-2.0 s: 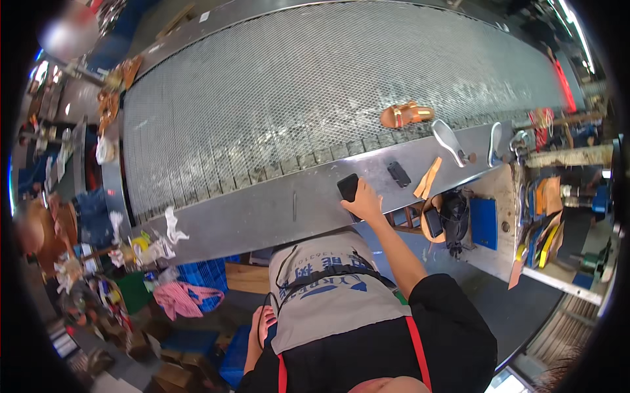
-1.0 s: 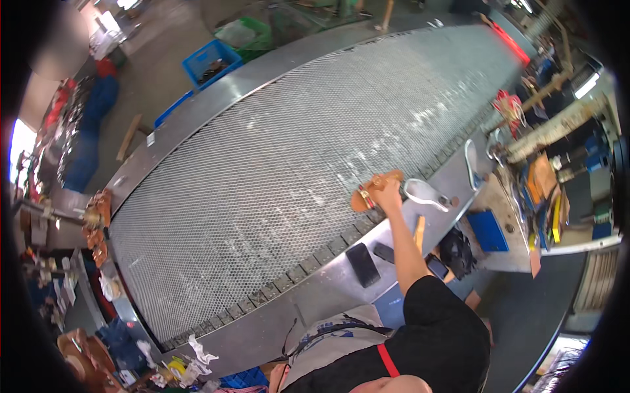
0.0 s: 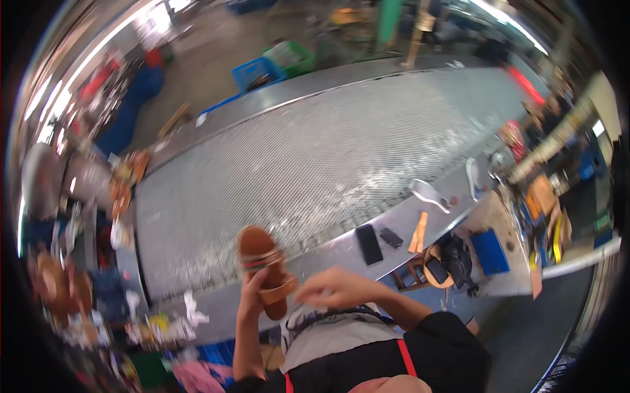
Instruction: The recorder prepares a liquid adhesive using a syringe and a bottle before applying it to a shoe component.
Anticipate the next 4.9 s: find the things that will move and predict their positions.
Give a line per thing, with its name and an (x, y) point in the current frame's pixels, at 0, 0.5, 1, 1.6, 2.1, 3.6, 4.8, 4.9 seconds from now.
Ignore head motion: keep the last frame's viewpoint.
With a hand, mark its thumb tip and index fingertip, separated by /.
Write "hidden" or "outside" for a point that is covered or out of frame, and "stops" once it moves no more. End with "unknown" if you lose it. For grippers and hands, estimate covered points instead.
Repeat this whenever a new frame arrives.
brown sandal with striped strap: (265, 271) (305, 311) (304, 320) (326, 306) (322, 308) (281, 253) (300, 271) (299, 270)
left hand: (264, 268)/(270, 254) (310, 309)/(319, 290) (310, 319)/(322, 299) (281, 336)/(280, 312) (275, 332)/(257, 308) (254, 239)/(256, 234) (244, 244)/(262, 245) (244, 245)/(263, 246)
right hand: (309, 301)/(296, 290) (312, 280)/(313, 249) (316, 292)/(318, 273) (364, 266)/(362, 258) (377, 268)/(375, 257) (308, 281)/(303, 255) (331, 278)/(326, 261) (332, 278)/(326, 262)

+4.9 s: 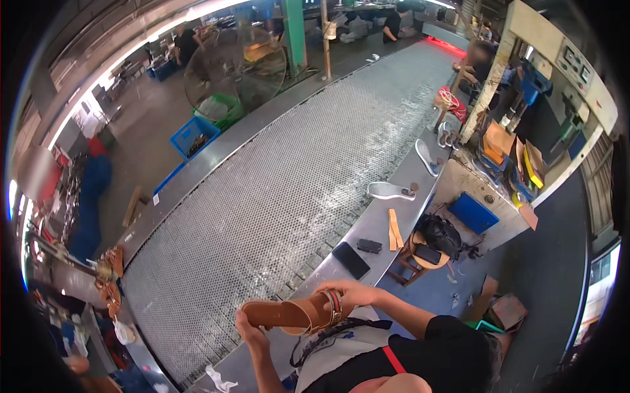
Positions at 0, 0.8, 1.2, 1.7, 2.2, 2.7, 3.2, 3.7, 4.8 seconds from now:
brown sandal with striped strap: (292, 313) (283, 316) (318, 304) (331, 306) (339, 307) (336, 307) (337, 308) hidden hidden
left hand: (234, 312)/(251, 306) (230, 335)/(245, 323) (271, 337)/(275, 342) (284, 343)/(292, 356) (283, 338)/(299, 355) (287, 338)/(303, 352) (294, 363)/(279, 355) (286, 362)/(276, 353) (285, 362)/(273, 354)
right hand: (324, 309)/(313, 297) (307, 286)/(303, 288) (322, 293)/(322, 287) (333, 300)/(332, 294) (346, 300)/(347, 294) (343, 300)/(344, 295) (341, 300)/(341, 295) (332, 306)/(333, 301) (331, 310)/(330, 304)

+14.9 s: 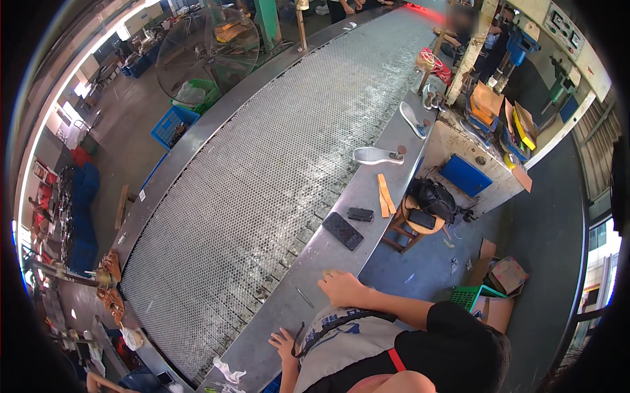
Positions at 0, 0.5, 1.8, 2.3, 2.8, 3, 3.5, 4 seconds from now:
brown sandal with striped strap: hidden hidden (336, 286) (332, 290) (330, 289) (329, 289) (331, 290) (310, 189)
left hand: (290, 339)/(280, 328) (295, 339)/(281, 328) (316, 332)/(288, 318) (318, 335)/(289, 325) stops
right hand: (331, 295)/(328, 287) (333, 296)/(329, 287) (334, 278)/(335, 274) (331, 288)/(332, 282) (329, 285)/(332, 281) (328, 284)/(331, 279) (331, 285)/(332, 278) (332, 213)/(323, 213)

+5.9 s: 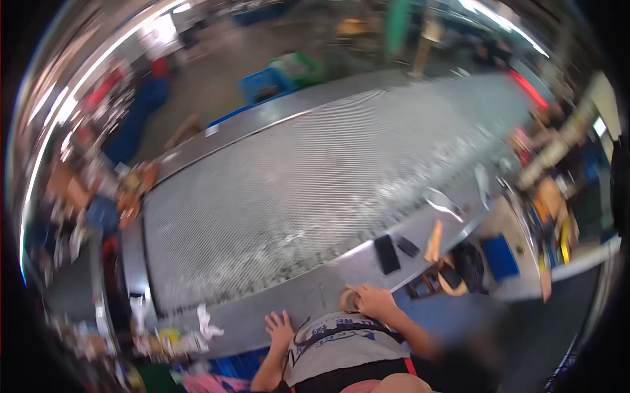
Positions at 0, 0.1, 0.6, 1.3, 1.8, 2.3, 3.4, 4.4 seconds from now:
left hand: (295, 330)/(281, 315) (305, 328)/(286, 310) (306, 327)/(289, 308) (306, 326)/(289, 306) (308, 324)/(291, 304) (305, 324)/(290, 305) (304, 323)/(290, 305) (308, 330)/(287, 311)
right hand: (356, 304)/(349, 294) (360, 301)/(358, 296) (360, 296)/(357, 290) (361, 292)/(358, 288) (364, 287)/(361, 283) (362, 287)/(361, 282) (360, 288)/(358, 284) (352, 295)/(352, 290)

